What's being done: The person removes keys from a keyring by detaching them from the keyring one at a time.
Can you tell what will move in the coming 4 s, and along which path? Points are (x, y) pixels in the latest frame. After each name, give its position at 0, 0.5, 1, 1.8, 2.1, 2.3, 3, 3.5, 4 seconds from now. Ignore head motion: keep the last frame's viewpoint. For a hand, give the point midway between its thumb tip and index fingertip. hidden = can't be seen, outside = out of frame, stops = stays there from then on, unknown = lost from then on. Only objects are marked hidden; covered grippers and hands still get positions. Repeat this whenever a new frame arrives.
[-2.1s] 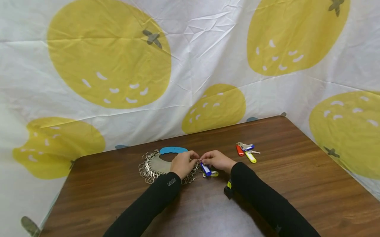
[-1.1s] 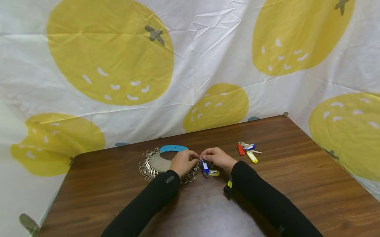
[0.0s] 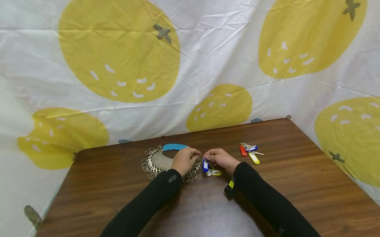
key with blue tag: (206, 165) (206, 169) (206, 168) (205, 162) (211, 163) (211, 168) (211, 169) (209, 161) (207, 153)

